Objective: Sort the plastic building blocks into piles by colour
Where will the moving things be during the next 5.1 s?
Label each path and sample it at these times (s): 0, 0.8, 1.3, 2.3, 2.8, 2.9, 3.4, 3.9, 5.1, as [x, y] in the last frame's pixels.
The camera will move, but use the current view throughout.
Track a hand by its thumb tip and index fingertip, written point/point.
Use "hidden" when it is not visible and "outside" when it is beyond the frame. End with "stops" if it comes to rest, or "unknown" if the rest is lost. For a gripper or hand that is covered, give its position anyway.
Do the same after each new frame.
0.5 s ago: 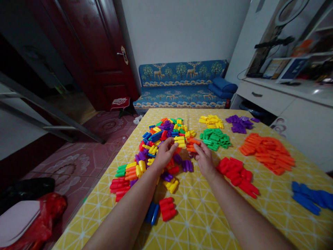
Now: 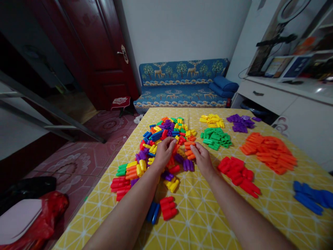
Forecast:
heap of mixed-colour blocks: [156, 146] [156, 146] [156, 146] [156, 146] [156, 146] [156, 146] [156, 146] [156, 146] [166, 154]
bunch of orange blocks: [190, 150] [219, 142] hidden hidden hidden hidden hidden hidden hidden
orange block: hidden hidden hidden [181, 147] [187, 151] [188, 151] [242, 140] hidden hidden
left hand: [176, 140]/[178, 143] [182, 149]/[184, 145] [182, 149]/[184, 146] [180, 152]/[185, 144] [185, 153]/[186, 144] [186, 153]/[187, 147] [184, 151]/[185, 149] [183, 151]/[185, 149] [157, 125]/[165, 129]
right hand: [190, 145]/[188, 145] [218, 137]/[219, 135] unknown

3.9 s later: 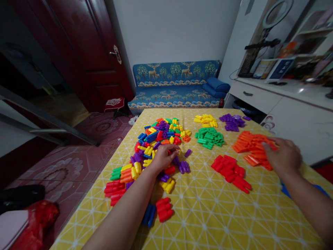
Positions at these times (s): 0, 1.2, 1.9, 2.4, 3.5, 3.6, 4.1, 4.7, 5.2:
heap of mixed-colour blocks: [150, 146] [161, 155] [159, 161] [154, 158] [166, 158] [165, 158] [164, 158] [161, 156] [160, 157]
left hand: [178, 152]/[180, 150] [151, 126]/[159, 130] [158, 120]/[162, 124] [126, 164]/[125, 155] [186, 134]/[187, 126] [188, 135]/[190, 125] [181, 140]/[184, 142] [181, 126]/[180, 115] [179, 133]/[181, 129]

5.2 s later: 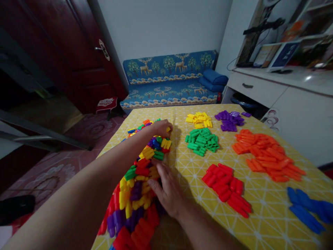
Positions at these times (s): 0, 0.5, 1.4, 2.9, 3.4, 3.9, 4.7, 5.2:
heap of mixed-colour blocks: [142, 170] [141, 179] [141, 194] stops
green block: hidden hidden [158, 164] [168, 168] [212, 147] [220, 149] stops
left hand: [168, 137]/[171, 131] [151, 153]/[158, 150] [149, 163]/[153, 158] [145, 163]/[150, 162] [145, 163]/[150, 162] [145, 162]/[150, 162] [155, 177]/[161, 164] [147, 172]/[149, 173]
right hand: [151, 178]/[152, 160] [169, 163]/[170, 153] [169, 166]/[164, 160] [168, 169]/[160, 160] [206, 145]/[209, 141] unknown

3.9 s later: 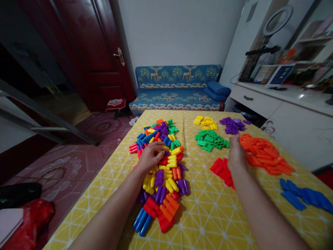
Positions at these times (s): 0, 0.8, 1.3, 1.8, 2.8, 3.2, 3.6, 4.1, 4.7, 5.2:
orange block: hidden hidden [176, 159] [183, 153] hidden hidden hidden hidden hidden hidden
red block: hidden hidden hidden [180, 166] [180, 166] [192, 162] [214, 166] [221, 167] stops
green block: hidden hidden [169, 165] [169, 165] [169, 165] [169, 165] [169, 165] [169, 165] [171, 159] [215, 143]
left hand: [163, 151]/[166, 152] [175, 160]/[179, 151] [165, 159]/[166, 159] [167, 156]/[164, 160] stops

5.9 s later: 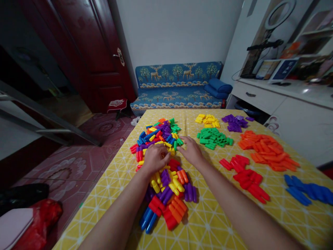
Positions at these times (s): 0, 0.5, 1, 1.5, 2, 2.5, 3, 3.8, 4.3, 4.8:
heap of mixed-colour blocks: [164, 173] [164, 173] [164, 173] [164, 173] [164, 173] [164, 173] [164, 173] [161, 163] [165, 160] [159, 162]
green block: [180, 142] [185, 147] [191, 153] [212, 143] [211, 146] hidden hidden hidden hidden hidden
green block: [175, 146] [179, 149] [183, 157] [183, 157] [183, 156] [215, 142] hidden hidden hidden hidden
left hand: [170, 154]/[167, 158] [169, 154]/[167, 158] [170, 154]/[167, 158] [170, 153]/[167, 158] [170, 153]/[167, 158] [170, 153]/[167, 158] [170, 153]/[167, 158] [161, 143]/[157, 154] [174, 140]/[174, 139] [175, 126]/[174, 118]
right hand: [179, 147]/[178, 138] [180, 152]/[177, 148] [190, 152]/[191, 148] [210, 145]/[215, 140] [182, 161]/[177, 154] [213, 146]/[214, 137] [187, 154]/[188, 146] [173, 158]/[173, 147] [192, 146]/[186, 146] [192, 146]/[186, 146]

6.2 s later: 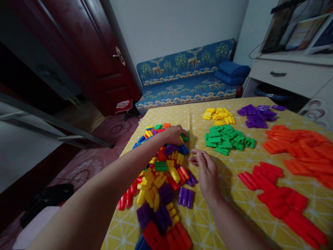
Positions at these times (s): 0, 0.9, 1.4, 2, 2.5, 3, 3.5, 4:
heap of mixed-colour blocks: [160, 174] [154, 198] stops
green block: [184, 138] [174, 167] [182, 170] [206, 160] [226, 152] [223, 151] [223, 153] [223, 155]
green block: hidden [169, 158] [171, 161] [171, 164] hidden hidden hidden [180, 161]
left hand: [183, 143]/[188, 138] [169, 171]/[173, 170] [173, 166]/[175, 155] [169, 159]/[175, 155] [166, 159]/[172, 152] [164, 163]/[173, 157] [165, 165]/[174, 163] [170, 171]/[181, 172]
right hand: [199, 151]/[192, 152] [177, 168]/[174, 155] [182, 167]/[174, 156] [200, 154]/[198, 148] [239, 148]/[223, 157] [215, 147]/[213, 159] [218, 147]/[222, 156] [184, 162]/[177, 156]

